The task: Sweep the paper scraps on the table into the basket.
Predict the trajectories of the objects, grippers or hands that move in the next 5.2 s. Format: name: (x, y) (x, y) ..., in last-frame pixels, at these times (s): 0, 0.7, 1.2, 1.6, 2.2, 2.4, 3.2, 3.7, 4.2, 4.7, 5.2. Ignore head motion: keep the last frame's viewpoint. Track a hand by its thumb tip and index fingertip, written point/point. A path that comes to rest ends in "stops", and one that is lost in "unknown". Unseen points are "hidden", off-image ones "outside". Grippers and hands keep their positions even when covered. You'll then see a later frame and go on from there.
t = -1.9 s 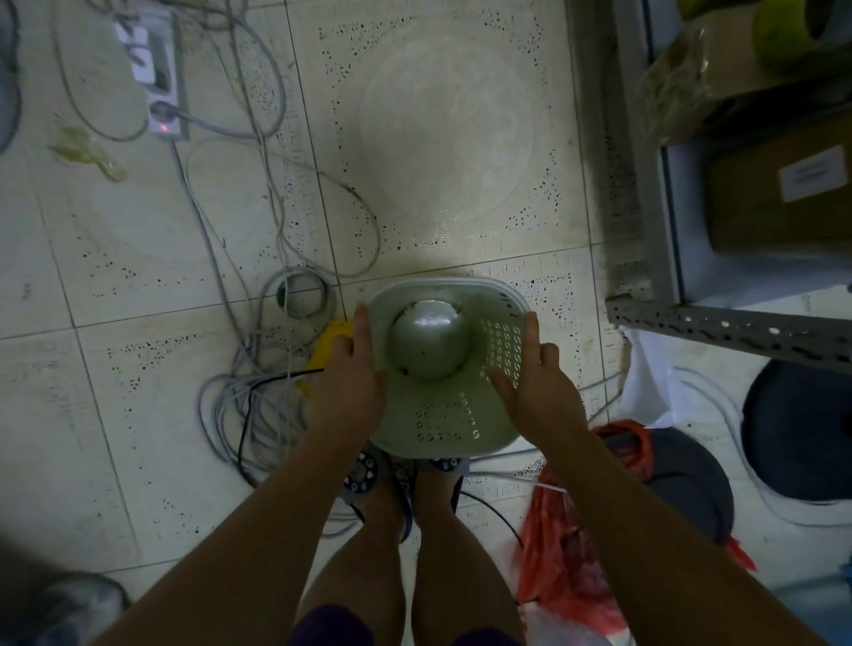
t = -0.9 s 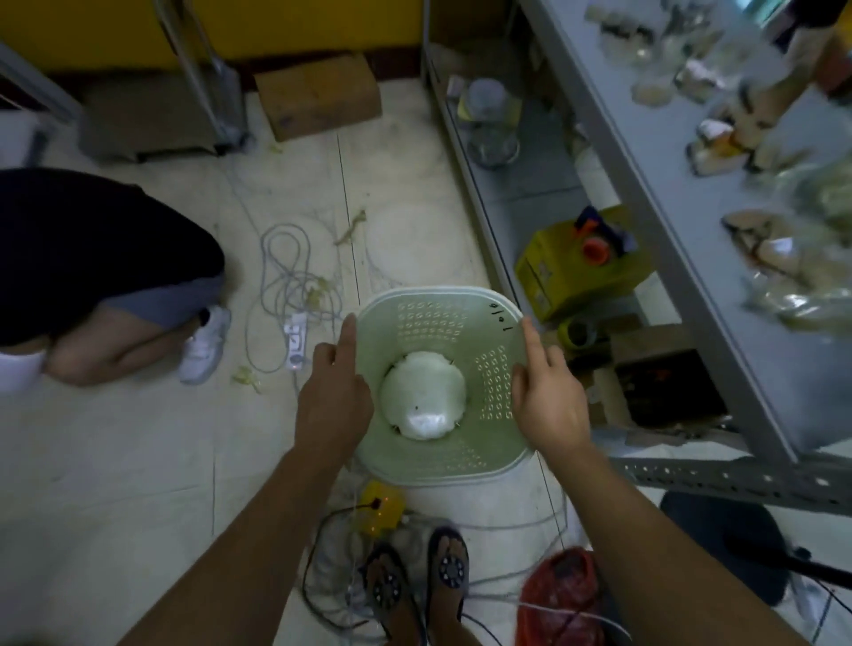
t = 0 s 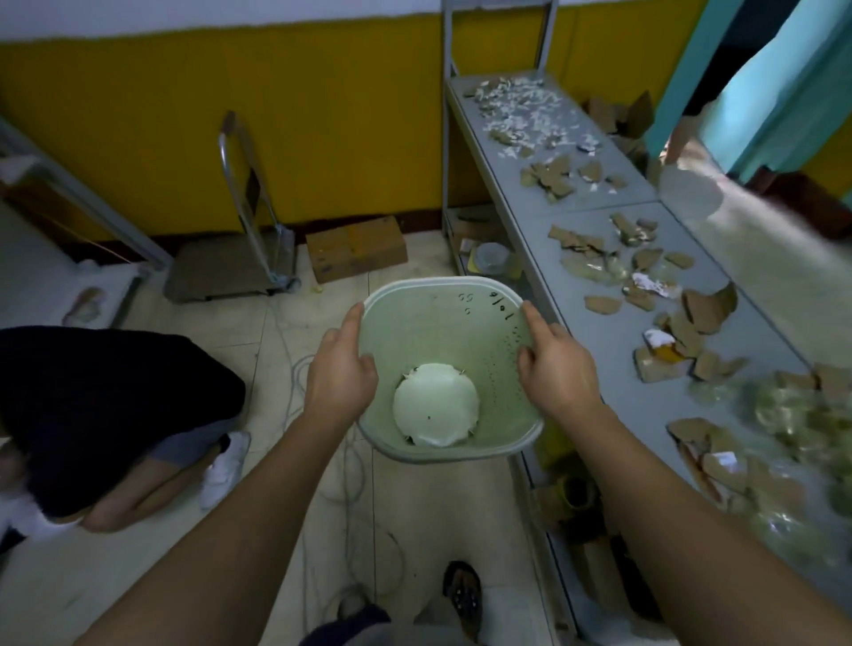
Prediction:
pale green plastic basket: (446, 369) (433, 258) (420, 187) (423, 144) (412, 104) (410, 103) (417, 113) (427, 117) (431, 129) (432, 133) (427, 127)
torn paper scraps: (526, 117) (526, 117) (526, 117) (526, 117) (526, 117) (526, 117) (526, 117) (526, 117) (526, 117) (519, 109) (515, 98)
left hand: (365, 358)/(354, 305) (373, 256)/(363, 221) (370, 181)/(366, 150) (378, 139)/(375, 109) (378, 103)/(377, 83) (380, 100)/(380, 80) (400, 107)/(407, 93) (416, 112)/(429, 98) (428, 119)/(440, 109) (435, 123)/(447, 115) (434, 119)/(449, 110)
right hand: (527, 351)/(534, 304) (496, 252)/(500, 220) (473, 192)/(482, 168) (471, 150)/(480, 134) (454, 102)/(467, 96) (452, 94)/(469, 86) (473, 89)/(490, 88) (471, 91)/(490, 87) (474, 97)/(495, 95) (457, 97)/(477, 98) (431, 109)/(446, 106)

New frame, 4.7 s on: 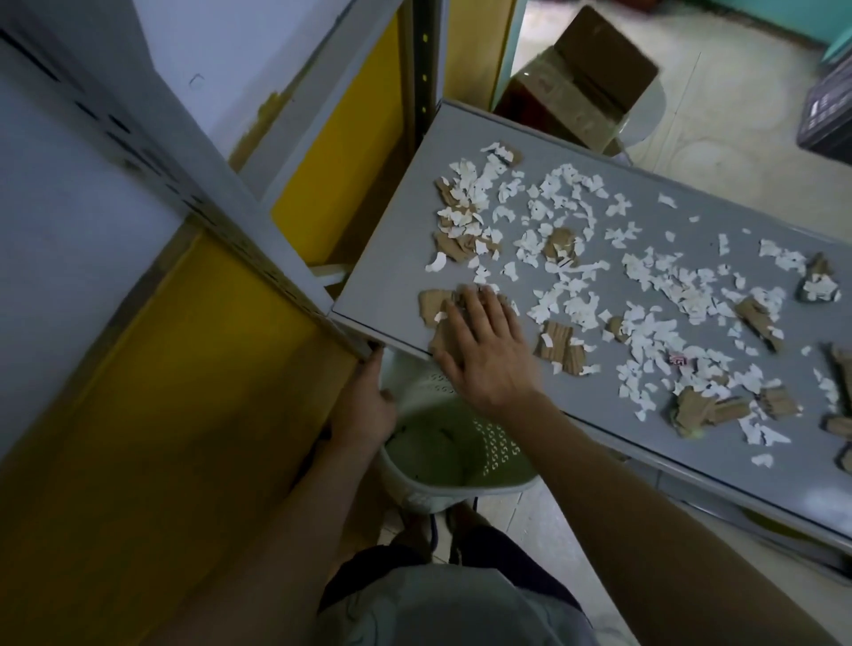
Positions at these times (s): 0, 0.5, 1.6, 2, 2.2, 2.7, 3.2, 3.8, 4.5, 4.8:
pale green plastic basket: (446, 440) (438, 450) (443, 445) (461, 451) (469, 452) (488, 458) (491, 465) (466, 452) (449, 423) (448, 425)
torn paper scraps: (599, 280) (611, 286) (611, 283) (611, 283) (611, 283) (613, 287) (619, 292) (619, 291) (590, 276) (601, 271)
left hand: (389, 390)/(381, 346) (389, 391)/(390, 345) (392, 397)/(393, 350) (401, 404)/(399, 353) (404, 408)/(401, 358) (428, 413)/(419, 363) (424, 416)/(418, 365) (401, 400)/(397, 355) (379, 385)/(367, 339) (381, 383)/(367, 339)
right hand: (438, 348)/(455, 299) (438, 436)/(436, 387) (417, 417)/(431, 358) (451, 423)/(478, 365) (448, 465)/(459, 404) (475, 422)/(511, 363) (482, 397)/(513, 340) (446, 433)/(451, 370) (415, 303)/(434, 256) (429, 342)/(435, 296)

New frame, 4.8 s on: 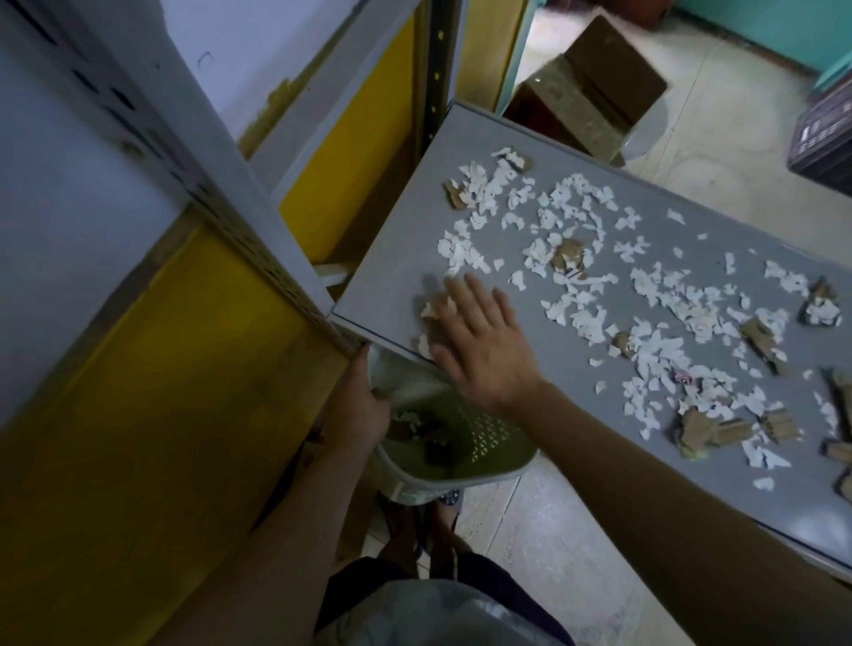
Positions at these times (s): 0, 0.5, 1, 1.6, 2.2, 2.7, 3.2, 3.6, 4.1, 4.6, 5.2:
pale green plastic basket: (446, 433) (441, 434) (445, 435) (447, 445) (461, 439) (456, 437) (463, 439) (463, 437) (456, 432) (466, 446) (460, 446)
torn paper scraps: (612, 282) (602, 289) (620, 296) (625, 299) (611, 257) (618, 271) (592, 237) (613, 250) (627, 283) (642, 307) (654, 308)
left hand: (378, 387)/(364, 340) (376, 387)/(363, 341) (379, 390)/(369, 341) (387, 402)/(379, 351) (385, 395)/(374, 346) (382, 394)/(371, 346) (384, 392)/(369, 347) (388, 392)/(375, 346) (381, 394)/(371, 348) (393, 402)/(382, 352) (392, 405)/(386, 352)
right hand: (432, 347)/(439, 299) (417, 343)/(431, 288) (437, 350)/(447, 302) (443, 401)/(449, 347) (441, 245)/(465, 189) (441, 283)/(455, 239) (458, 189)/(484, 157) (444, 220)/(467, 170) (428, 319)/(438, 272) (474, 336)/(480, 290) (459, 371)/(469, 320)

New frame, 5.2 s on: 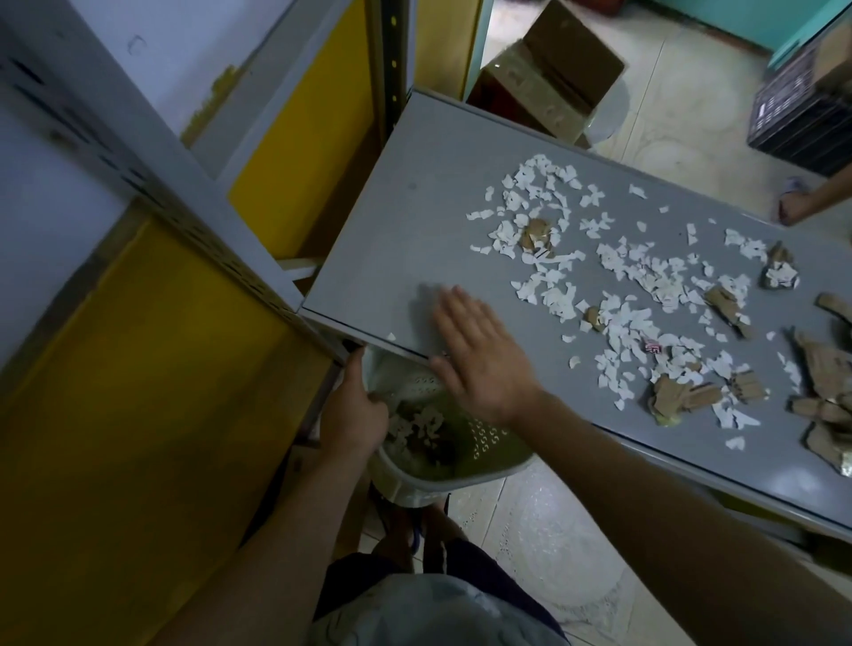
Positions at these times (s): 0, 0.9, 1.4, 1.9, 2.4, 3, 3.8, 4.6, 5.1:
pale green plastic basket: (442, 433) (419, 440) (470, 444) (463, 444) (468, 440) (467, 443) (469, 441) (466, 447) (483, 460)
torn paper scraps: (619, 280) (614, 282) (621, 276) (631, 296) (634, 294) (639, 286) (640, 292) stops
left hand: (371, 397)/(362, 345) (363, 395)/(360, 345) (397, 406)/(382, 354) (395, 406)/(384, 356) (390, 405)/(382, 358) (389, 404)/(378, 358) (393, 408)/(384, 358) (398, 409)/(389, 364) (430, 418)/(423, 370)
right hand: (434, 357)/(442, 306) (397, 426)/(390, 372) (475, 320)/(498, 263) (451, 354)/(469, 300) (472, 334)/(495, 284) (451, 328)/(457, 279) (490, 334)/(505, 287) (493, 368)/(509, 319) (496, 414)/(512, 360)

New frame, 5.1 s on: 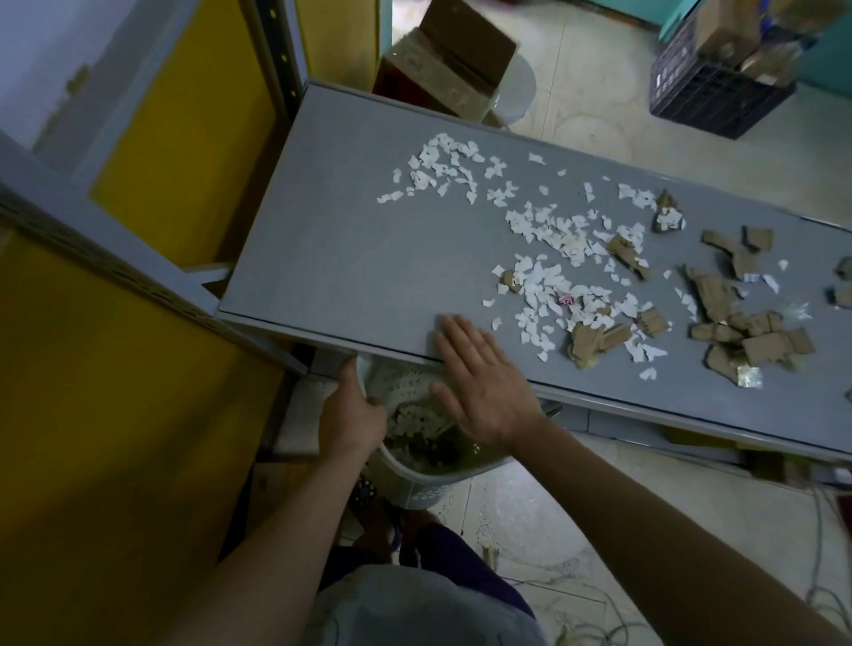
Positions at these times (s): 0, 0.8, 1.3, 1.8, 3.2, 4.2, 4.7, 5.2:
pale green plastic basket: (433, 433) (443, 429) (441, 417) (438, 422) (432, 419) (431, 422) (429, 425) (418, 427)
torn paper scraps: (549, 253) (545, 223) (554, 225) (544, 227) (555, 245) (555, 263) stops
left hand: (375, 402)/(363, 357) (361, 397)/(346, 357) (358, 394)/(343, 360) (358, 394)/(337, 358) (351, 392)/(336, 351) stops
right hand: (433, 384)/(444, 331) (412, 219)/(429, 170) (402, 239)/(397, 208) (411, 213)/(428, 177) (421, 264)/(431, 217) (406, 263)/(427, 219) (386, 308)/(399, 258) (402, 377)/(411, 319)

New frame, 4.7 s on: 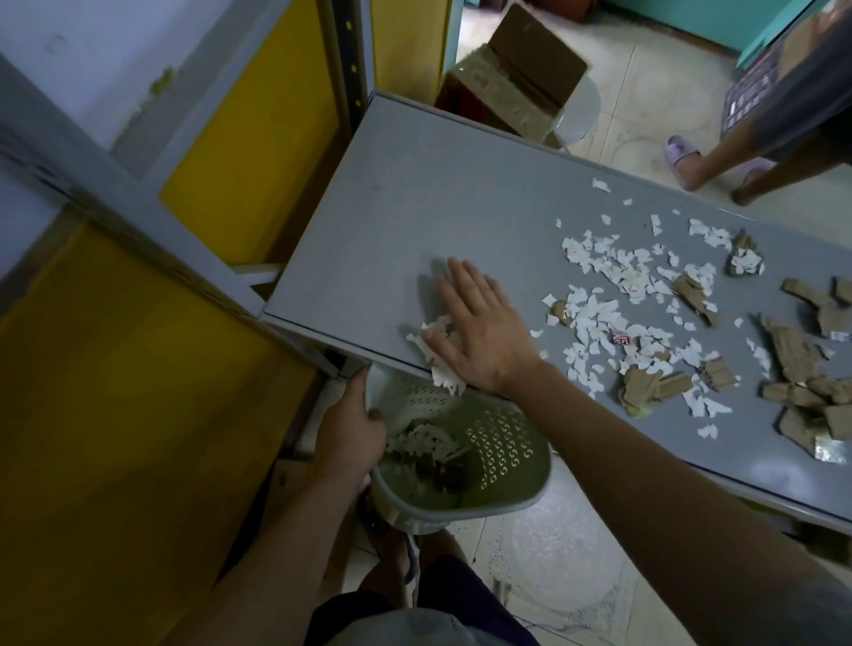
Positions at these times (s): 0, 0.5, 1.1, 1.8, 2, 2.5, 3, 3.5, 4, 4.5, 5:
pale green plastic basket: (455, 453) (444, 454) (440, 457) (452, 467) (483, 479) (554, 505) (565, 497) (560, 507) (545, 506) (537, 496) (544, 481)
torn paper scraps: (610, 304) (612, 302) (614, 305) (615, 309) (615, 309) (621, 316) (603, 308) (636, 312) (631, 300) (625, 296) (625, 283)
left hand: (372, 408)/(369, 365) (376, 411)/(374, 367) (377, 414)/(378, 371) (387, 422)/(388, 379) (415, 430)/(414, 387) (496, 450)/(487, 411) (488, 454)/(478, 410) (499, 450)/(487, 415) (475, 451)/(474, 408) (466, 443)/(465, 402) (465, 439)/(460, 400)
right hand: (426, 329)/(443, 277) (435, 403)/(449, 342) (419, 416)/(433, 358) (457, 448)/(467, 396) (516, 420)/(537, 370) (570, 442)/(591, 391) (647, 398)/(677, 360) (565, 476)/(565, 420) (532, 475)/(540, 420) (520, 386)/(539, 337) (562, 355)/(575, 307)

